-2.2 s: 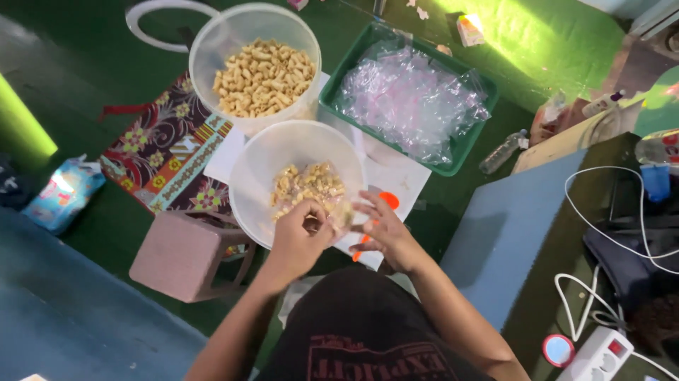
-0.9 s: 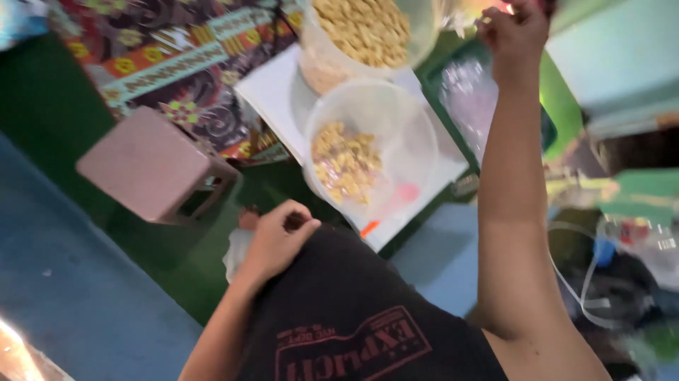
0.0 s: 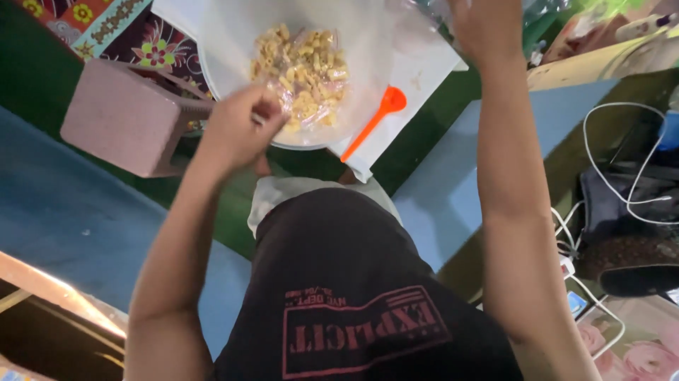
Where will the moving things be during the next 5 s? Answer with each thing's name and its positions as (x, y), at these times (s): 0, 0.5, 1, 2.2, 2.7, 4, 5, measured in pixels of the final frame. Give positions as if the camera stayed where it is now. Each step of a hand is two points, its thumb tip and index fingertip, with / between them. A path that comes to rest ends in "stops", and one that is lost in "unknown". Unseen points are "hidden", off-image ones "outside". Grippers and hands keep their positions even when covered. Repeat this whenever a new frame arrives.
small clear zip bag of snacks: hidden hidden hidden (318, 122) (321, 118) (310, 124) outside
left hand: (286, 118)/(274, 116) (286, 93)/(283, 59) (299, 83)/(301, 67) (300, 119)/(302, 112) (309, 148)/(309, 141) (295, 136)/(289, 135) (262, 150)/(255, 147)

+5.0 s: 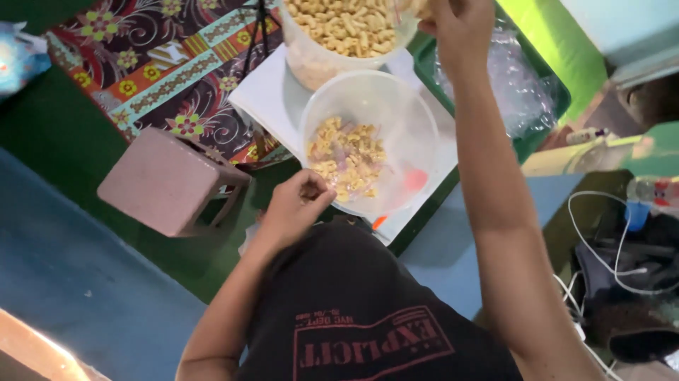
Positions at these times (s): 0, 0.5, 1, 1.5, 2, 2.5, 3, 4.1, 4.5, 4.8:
small clear zip bag of snacks: (412, 8) (383, 9) (426, 56) (474, 107) (519, 156) hidden hidden hidden hidden hidden
small clear zip bag of snacks: hidden hidden hidden hidden hidden hidden hidden (374, 175) (360, 176) (357, 173)
left hand: (330, 195)/(324, 193) (304, 211)/(299, 210) (311, 208)/(305, 207) (308, 205)/(303, 203) (319, 98)/(316, 90) (346, 34)/(348, 34) (372, 102)/(368, 96) (370, 175)/(378, 154) (354, 191)/(350, 187) (350, 199)/(353, 198)

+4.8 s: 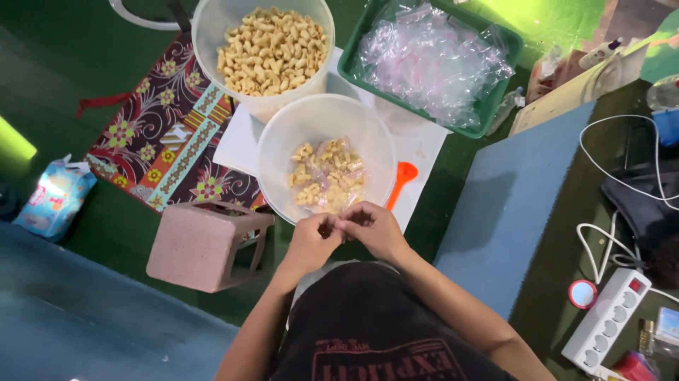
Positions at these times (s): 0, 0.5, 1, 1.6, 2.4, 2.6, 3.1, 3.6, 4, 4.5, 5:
small clear zip bag of snacks: (337, 205) (342, 209) (348, 201) (377, 86) (297, 63) hidden hidden hidden hidden hidden hidden
left hand: (340, 231)/(342, 230) (335, 220)/(331, 229) (335, 218)/(332, 216) (315, 225)/(310, 219) (290, 277)/(287, 275) (295, 272)/(290, 268) (290, 233)/(284, 230) (312, 186)/(319, 177) (328, 180)/(337, 179) (336, 197)/(335, 201) (329, 230)/(327, 233)
right hand: (341, 225)/(344, 217) (354, 217)/(357, 220) (359, 215)/(366, 190) (398, 93)/(397, 79) (309, 47)/(311, 42) (366, 15)/(370, 13) (421, 74)/(429, 54) (427, 121)/(432, 102) (429, 234)/(429, 226) (359, 217)/(358, 201) (334, 224)/(333, 221)

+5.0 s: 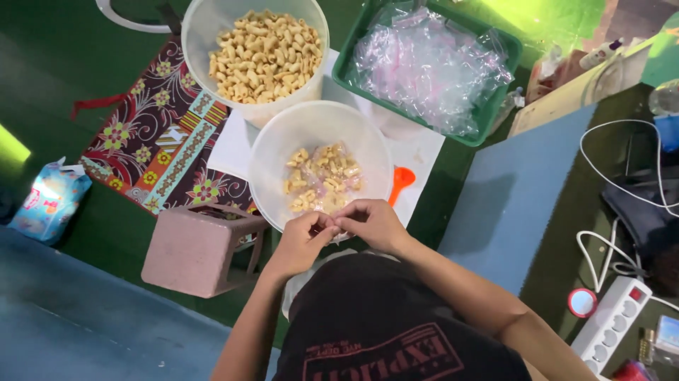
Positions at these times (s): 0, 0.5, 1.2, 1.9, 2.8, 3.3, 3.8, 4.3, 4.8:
small clear zip bag of snacks: (333, 206) (340, 201) (323, 44) (311, 42) (307, 56) (299, 53) (300, 51) (347, 23) (454, 86)
left hand: (333, 230)/(332, 233) (323, 217)/(319, 212) (323, 243)/(319, 239) (301, 264)/(298, 263) (301, 265)/(298, 264) (301, 264)/(298, 263) (304, 261)/(300, 259) (307, 257)/(305, 255) (320, 242)/(314, 240)
right hand: (338, 224)/(338, 220) (348, 210)/(351, 180) (344, 40)/(338, 22) (315, 23)/(307, 20) (318, 39)/(309, 42) (302, 45)/(304, 37) (310, 45)/(302, 41) (363, 26)/(363, 12) (447, 87)/(453, 72)

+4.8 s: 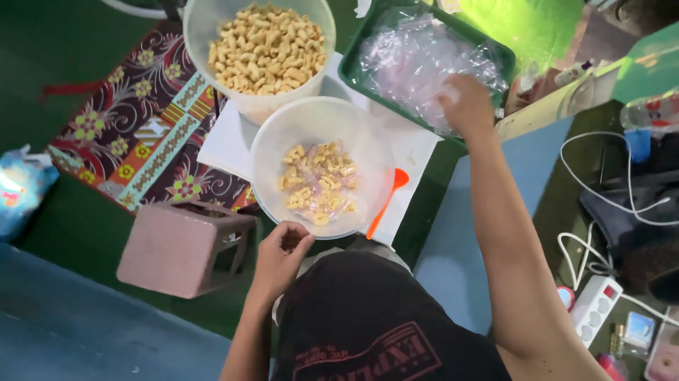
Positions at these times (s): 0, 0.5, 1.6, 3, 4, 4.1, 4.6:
small clear zip bag of snacks: hidden hidden hidden (310, 214) (323, 219) stops
left hand: (312, 240)/(307, 238) (319, 193)/(314, 181) (301, 201)/(303, 189) (303, 222)/(300, 202) (315, 226)/(315, 207) (314, 229)/(315, 209) (309, 226)/(311, 210)
right hand: (440, 96)/(445, 82) (437, 155)/(447, 138) (374, 205)/(379, 181) (395, 184)/(402, 176) (367, 212)/(373, 198) (369, 207)/(375, 193) (396, 220)/(404, 209)

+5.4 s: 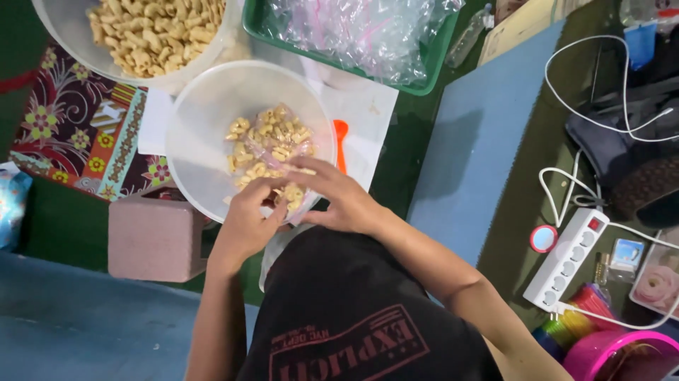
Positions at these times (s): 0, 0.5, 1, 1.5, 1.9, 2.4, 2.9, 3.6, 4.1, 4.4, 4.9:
small clear zip bag of snacks: (291, 196) (288, 193) (285, 187) (275, 190) (274, 201) (280, 195) (281, 194) (271, 189) (265, 183) (268, 188) outside
left hand: (285, 203)/(286, 182) (281, 212)/(275, 202) (286, 209)/(270, 191) (280, 202)/(272, 177) (274, 205)/(275, 201) (273, 207)/(271, 207) (285, 216)/(283, 213) (272, 208)/(262, 204) (254, 202)/(245, 205) (244, 205)/(239, 204) (230, 229)/(226, 228)
right hand: (296, 220)/(287, 173) (298, 198)/(294, 179) (308, 176)/(307, 174) (290, 191)/(285, 186) (283, 198)/(282, 196) (279, 194)/(288, 176) (283, 204)/(283, 197) (280, 207)/(283, 204) (290, 189)/(283, 156) (290, 173)/(280, 169) outside

